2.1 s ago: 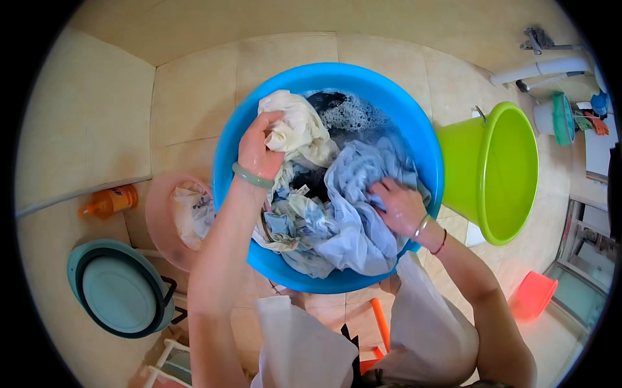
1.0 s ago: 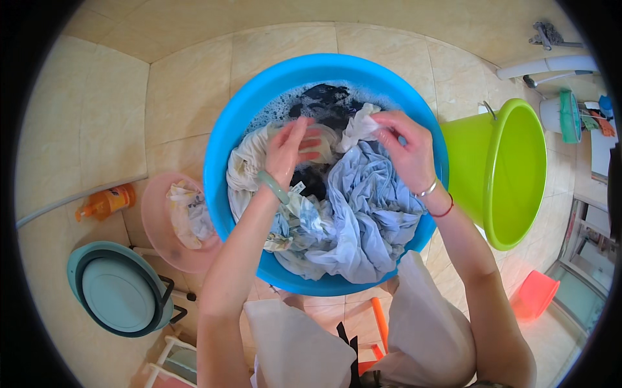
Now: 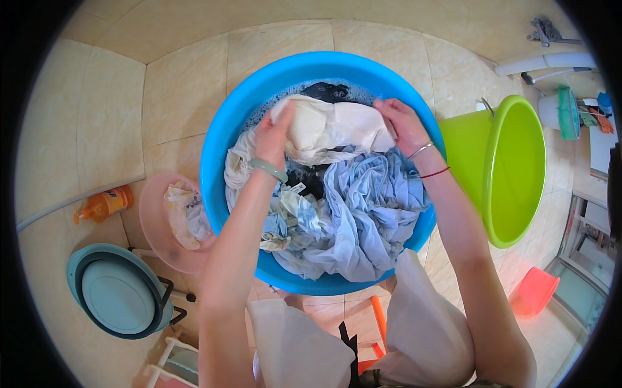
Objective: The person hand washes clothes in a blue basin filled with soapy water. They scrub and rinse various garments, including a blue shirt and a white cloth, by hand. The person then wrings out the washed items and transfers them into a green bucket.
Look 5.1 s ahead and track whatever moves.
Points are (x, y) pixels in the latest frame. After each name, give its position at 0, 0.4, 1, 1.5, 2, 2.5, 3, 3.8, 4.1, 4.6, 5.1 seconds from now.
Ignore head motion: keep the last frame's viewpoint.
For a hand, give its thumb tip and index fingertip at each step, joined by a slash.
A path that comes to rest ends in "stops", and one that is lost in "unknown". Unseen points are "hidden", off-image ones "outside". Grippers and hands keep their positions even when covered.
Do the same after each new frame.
small white cloth: (332, 128) (329, 140) (329, 139) (332, 127) (321, 124) (333, 143) (334, 143) (326, 151) (332, 145) (327, 147) (334, 147)
left hand: (289, 105)/(292, 104) (306, 137)/(293, 129) (298, 132)/(300, 127) (300, 130)/(290, 134) (322, 122)/(319, 118) (328, 149)/(350, 143) (332, 152)/(350, 145) (315, 163)/(336, 153) (325, 153)/(346, 145) (321, 158)/(341, 149) (325, 159)/(348, 150)
right hand: (378, 101)/(373, 107) (353, 129)/(368, 127) (367, 121)/(367, 116) (363, 100)/(368, 102) (336, 139)/(356, 140) (333, 135)/(341, 139) (333, 142)/(337, 145) (314, 169)/(321, 177) (327, 147)/(332, 149) (325, 145)/(331, 146) (331, 139)/(336, 139)

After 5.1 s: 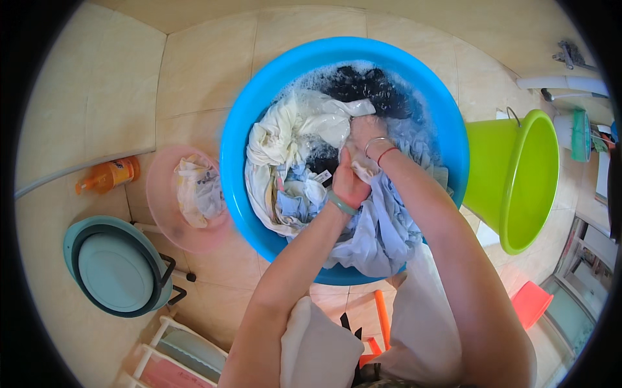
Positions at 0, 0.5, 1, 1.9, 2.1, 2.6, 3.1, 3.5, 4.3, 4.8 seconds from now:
small white cloth: (352, 136) (343, 132) (344, 138) (347, 147) (351, 160) (344, 141) (359, 133) (349, 113) (357, 149) (350, 141)
left hand: (343, 147)/(366, 140) (342, 146)/(363, 139) (335, 151)/(354, 142) (334, 146)/(355, 138) (333, 148)/(358, 138) (337, 146)/(356, 137) (333, 126)/(339, 114) (331, 155)/(342, 112) (323, 116)/(352, 116) (328, 121)/(347, 130)
right hand: (350, 127)/(354, 128) (344, 133)/(348, 134) (337, 156)/(344, 156) (343, 137)/(350, 138) (332, 190)/(339, 188) (333, 161)/(341, 162) (402, 110)/(403, 107) (362, 145)/(359, 116) (309, 211)/(324, 200) (319, 164)/(331, 170)

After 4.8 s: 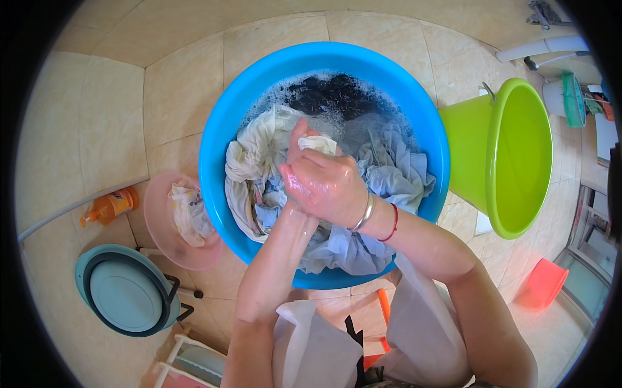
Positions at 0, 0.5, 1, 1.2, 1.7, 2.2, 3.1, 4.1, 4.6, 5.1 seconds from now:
small white cloth: (319, 145) (320, 130) (313, 157) (322, 148) (329, 141) (322, 135) (346, 172) (370, 163) (369, 167) (334, 162)
left hand: (296, 128)/(317, 134) (300, 137)/(297, 126) (297, 122)/(316, 125) (294, 115)/(314, 116) (299, 119)/(307, 117) (311, 153)/(307, 145) (321, 147)/(357, 146) (380, 195)/(376, 184) (375, 195)/(370, 187) (353, 175)/(352, 155)
right hand: (288, 173)/(301, 177) (345, 137)/(339, 117) (283, 226)/(285, 211) (270, 208)/(286, 197) (342, 108)/(348, 116) (348, 126)/(342, 118) (366, 126)/(320, 126) (340, 115)/(352, 162) (339, 125)/(359, 163) (342, 120)/(313, 124)

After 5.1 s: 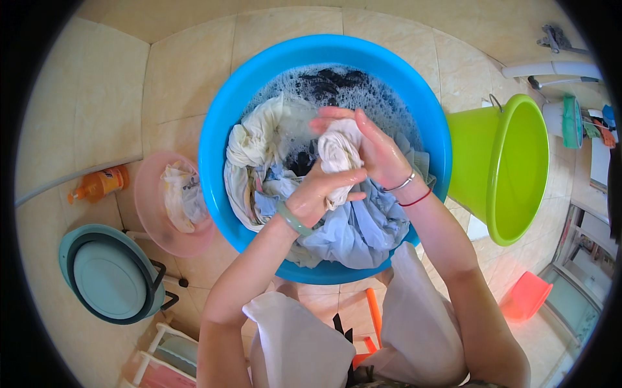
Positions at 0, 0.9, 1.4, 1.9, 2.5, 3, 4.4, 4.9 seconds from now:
small white cloth: (340, 155) (500, 169) (487, 172) (485, 180) (485, 180) (485, 180) (485, 180) hidden
light blue shirt: (362, 223) (362, 223) (362, 223) (356, 185) (322, 161) (297, 150) (278, 125) (278, 125)
blue and white patterned garment: (279, 189) (279, 189) (279, 189) (279, 189) (279, 189) (279, 189) (292, 212) (304, 235)
left hand: (361, 169)/(359, 150) (526, 144)/(512, 133) (521, 159)/(505, 143) (387, 222)/(410, 197) (256, 142)/(286, 141) (194, 153)/(216, 140) (244, 210)/(261, 207) (253, 205)/(281, 176)
right hand: (358, 112)/(327, 114) (531, 179)/(525, 152) (510, 178)/(506, 167) (425, 198)/(423, 179) (394, 207)/(391, 198) (370, 201)/(377, 180) (310, 206)/(309, 195) (418, 183)/(401, 187)

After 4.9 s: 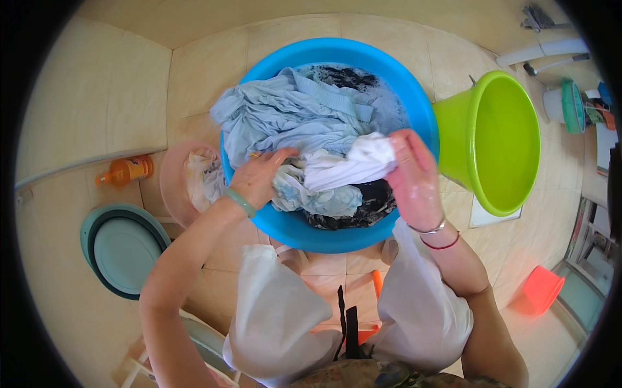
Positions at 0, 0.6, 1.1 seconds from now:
light blue shirt: (290, 114) (308, 115) (321, 127)
white garment with red print: (350, 163) (353, 154) (318, 167)
left hand: (269, 178)/(293, 152) (311, 113)/(320, 90) (317, 144)/(318, 113)
right hand: (396, 139)/(384, 144) (370, 125)/(382, 101) (351, 183)/(357, 178)

